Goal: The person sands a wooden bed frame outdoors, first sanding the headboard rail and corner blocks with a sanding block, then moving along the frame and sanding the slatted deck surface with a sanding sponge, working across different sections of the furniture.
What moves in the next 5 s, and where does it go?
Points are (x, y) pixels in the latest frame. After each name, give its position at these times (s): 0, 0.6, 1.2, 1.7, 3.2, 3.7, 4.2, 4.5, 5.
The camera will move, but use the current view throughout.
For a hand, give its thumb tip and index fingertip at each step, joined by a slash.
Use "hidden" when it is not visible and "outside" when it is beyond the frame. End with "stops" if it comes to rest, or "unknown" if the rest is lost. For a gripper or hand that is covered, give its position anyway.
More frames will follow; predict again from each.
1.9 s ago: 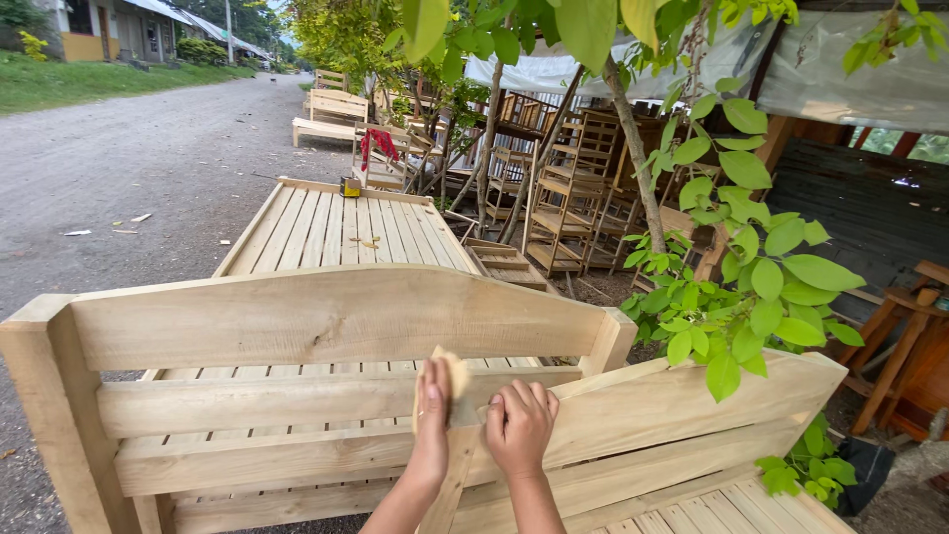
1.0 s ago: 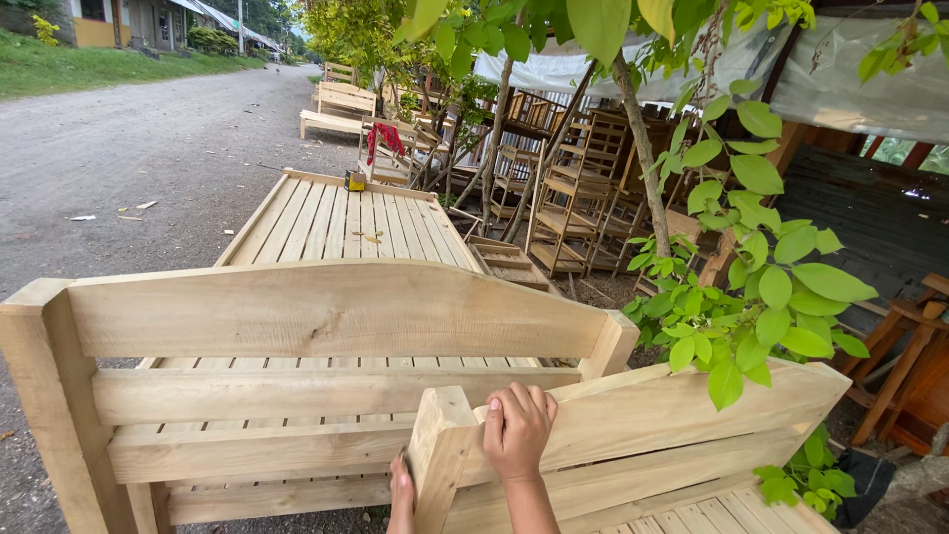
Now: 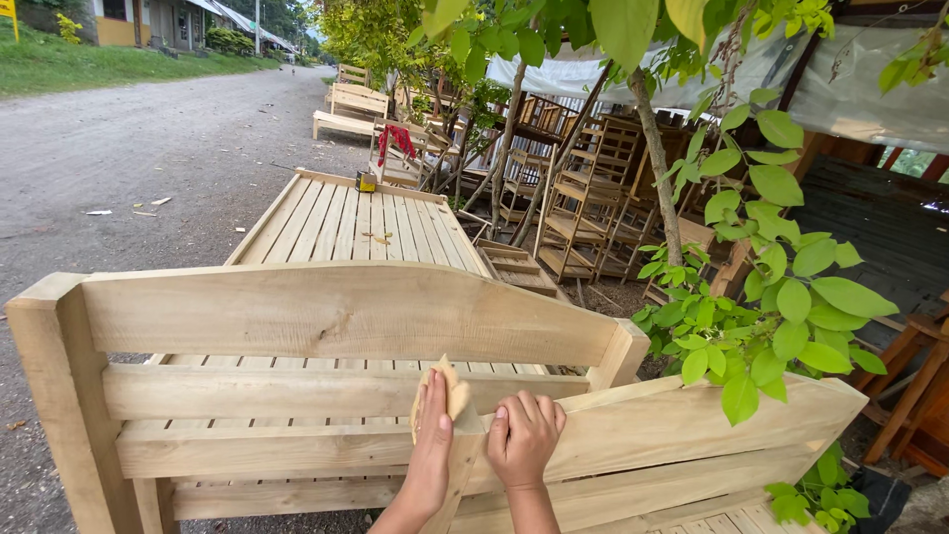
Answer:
tan and black sandpaper sheet: (446, 393) (457, 404) (559, 396) (611, 391) (622, 394) (623, 392) (574, 399) (601, 394) (623, 388)
left hand: (443, 409)/(432, 366) (468, 431)/(454, 382) (532, 383)/(524, 373) (533, 446)/(507, 404) (512, 451)/(498, 408) (493, 465)/(484, 425) stops
right hand: (501, 408)/(499, 414) (503, 402)/(503, 407) (588, 393)/(579, 384) (592, 406)/(607, 383) (592, 402)/(599, 383) (603, 402)/(616, 385) (556, 419)/(570, 397) (577, 405)/(588, 390) (597, 395)/(608, 381)

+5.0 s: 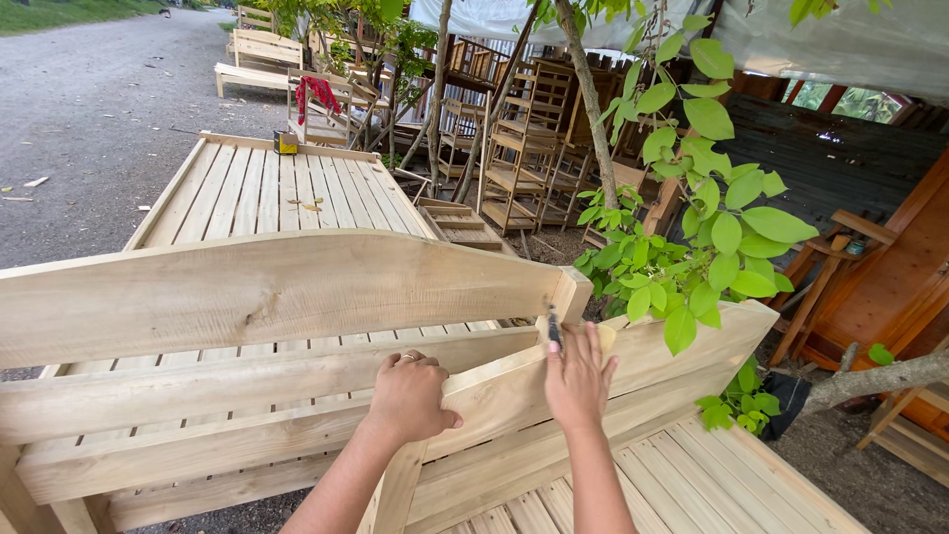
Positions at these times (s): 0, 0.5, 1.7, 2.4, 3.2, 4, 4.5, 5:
tan and black sandpaper sheet: (571, 332) (522, 354) (482, 378) (520, 370) (576, 342) (458, 383) (459, 387) (509, 384)
left hand: (456, 426)/(439, 390) (458, 428)/(438, 393) (455, 428)/(437, 395) (462, 430)/(438, 401) (466, 420)/(446, 396) (416, 364)/(401, 342) (412, 384)/(407, 353) (409, 389)/(406, 358)
right hand: (547, 342)/(557, 327) (502, 371)/(520, 352) (481, 406)/(478, 379) (518, 392)/(521, 365) (552, 360)/(564, 341) (456, 413)/(459, 378) (453, 417)/(472, 381) (489, 394)/(515, 372)

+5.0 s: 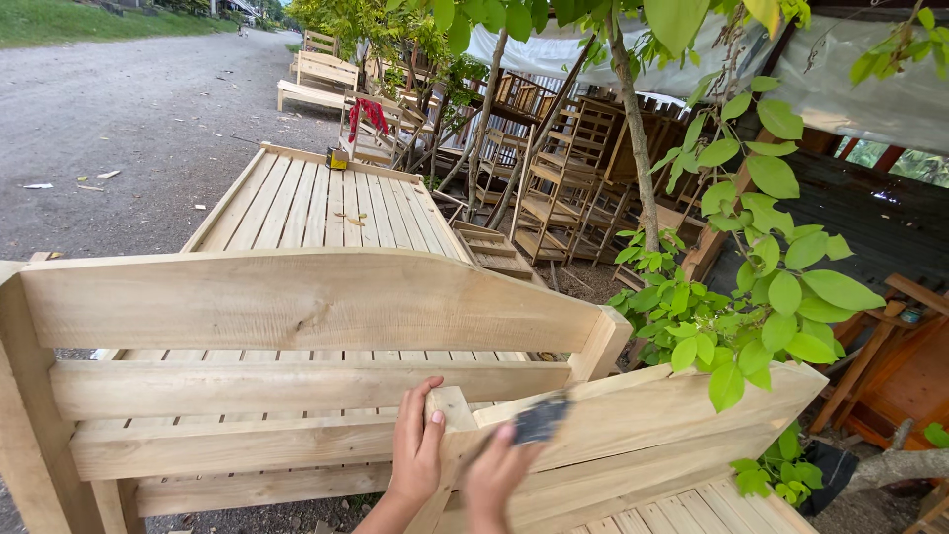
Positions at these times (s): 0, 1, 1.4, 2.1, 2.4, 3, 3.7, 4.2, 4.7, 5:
tan and black sandpaper sheet: (537, 420) (603, 416) (568, 415) (613, 415) (542, 402) (550, 404) (593, 388) (582, 396) (563, 405) (512, 418)
right hand: (516, 427)/(543, 408) (591, 420)/(617, 416) (547, 423)/(592, 415) (607, 412)/(634, 419) (526, 418)/(572, 402) (526, 421)/(577, 402) (566, 394)/(610, 377) (585, 395)/(580, 381) (573, 395)/(569, 370) (518, 414)/(519, 382)

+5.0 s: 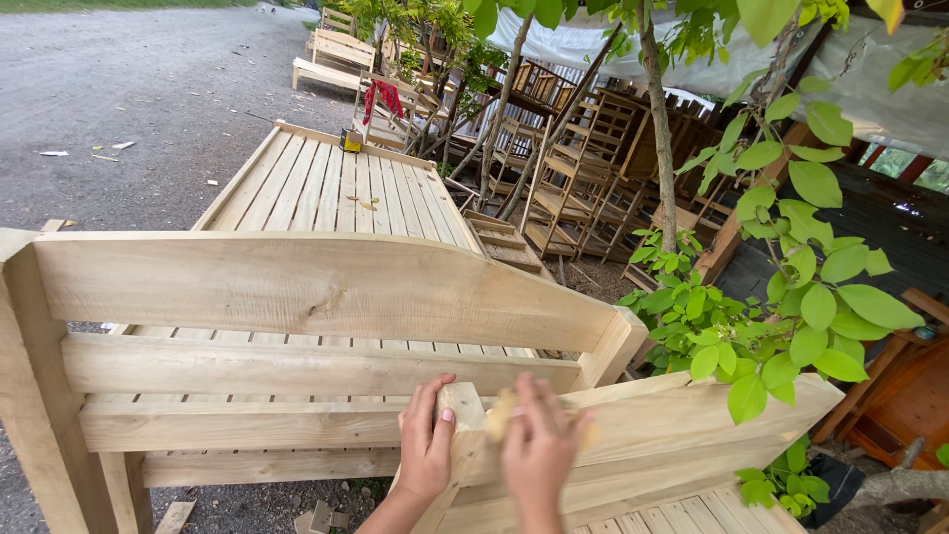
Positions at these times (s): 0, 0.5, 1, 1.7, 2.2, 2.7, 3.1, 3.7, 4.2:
tan and black sandpaper sheet: (519, 414) (592, 392) (564, 392) (547, 398) (468, 421) (513, 411) (619, 394) (596, 404) (476, 425)
right hand: (526, 411)/(528, 379) (602, 386)/(606, 361) (576, 384)/(570, 363) (561, 388)/(552, 376) (492, 412)/(487, 395) (529, 402)/(519, 391) (629, 375)/(621, 363) (609, 379)/(600, 366) (510, 413)/(504, 392)

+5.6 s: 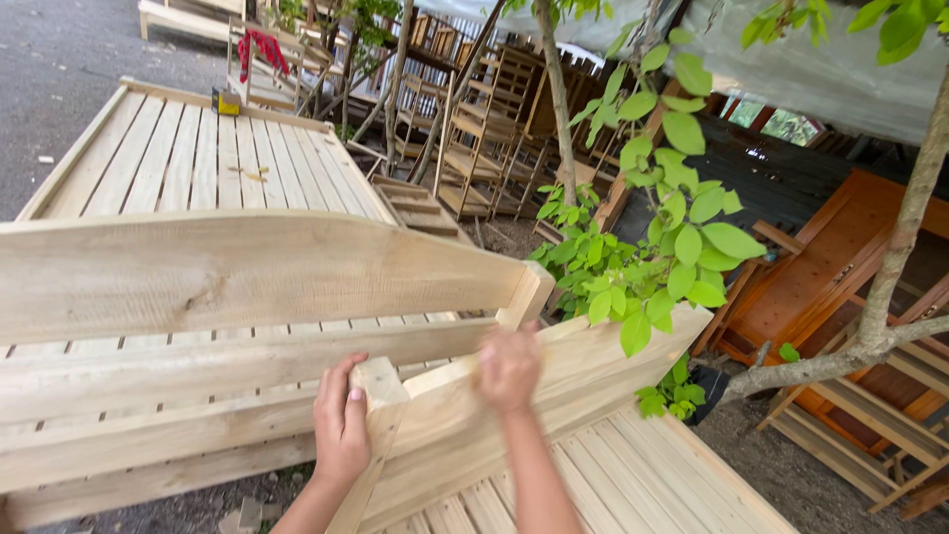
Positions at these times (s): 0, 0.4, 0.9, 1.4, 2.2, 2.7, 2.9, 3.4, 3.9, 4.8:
tan and black sandpaper sheet: (486, 374) (409, 388) (410, 389) (451, 393) (400, 335) (370, 302) (359, 289) (388, 273) (347, 274) (273, 282)
left hand: (354, 391)/(361, 359) (357, 384)/(365, 352) (368, 382)/(372, 351) (378, 379)/(378, 361) (140, 287)/(134, 261) (153, 225)/(159, 214) (184, 237)/(193, 229) (219, 259)/(209, 291) (209, 254)/(203, 284) (207, 253)/(204, 278)
right hand: (485, 348)/(479, 349) (427, 369)/(425, 371) (431, 368)/(435, 366) (449, 370)/(454, 371) (301, 206)/(304, 217) (399, 236)/(394, 245) (375, 250)/(368, 245) (399, 250)/(390, 252) (258, 243)/(272, 270) (269, 244)/(288, 255)

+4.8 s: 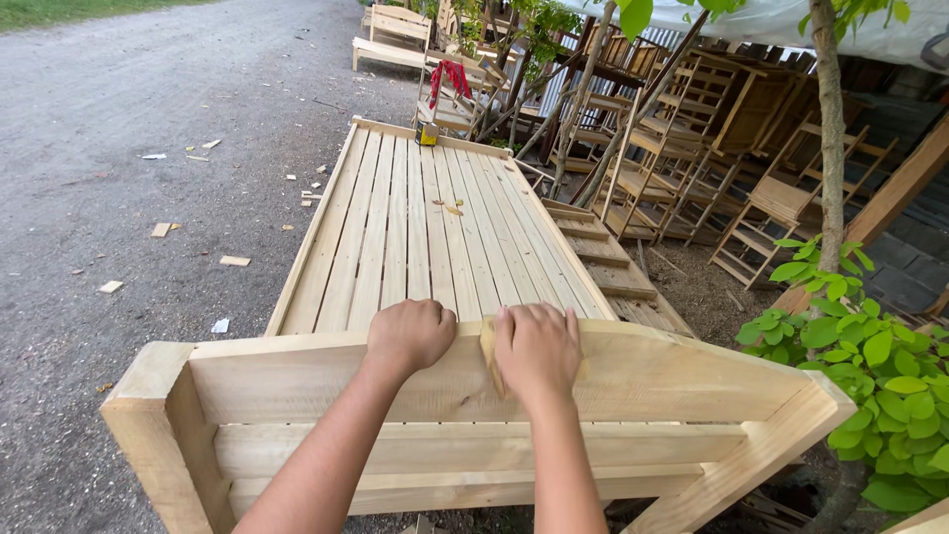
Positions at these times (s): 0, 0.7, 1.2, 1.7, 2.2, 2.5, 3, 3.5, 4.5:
tan and black sandpaper sheet: (500, 349) (490, 346) (495, 337) (503, 342) (493, 343) (487, 346) (496, 334) (577, 336) (357, 328)
left hand: (444, 312)/(434, 331) (442, 308)/(432, 328) (442, 303)/(428, 328) (440, 305)/(427, 328) (437, 306)/(427, 327) (436, 307)/(426, 328) (436, 306)/(428, 327) (355, 303)/(348, 309) (337, 313)/(330, 343)
right hand: (503, 313)/(512, 318) (493, 311)/(512, 300) (501, 300)/(509, 306) (511, 306)/(512, 326) (507, 304)/(514, 312) (501, 307)/(505, 322) (505, 296)/(513, 317) (598, 301)/(600, 302) (366, 340)/(374, 333)

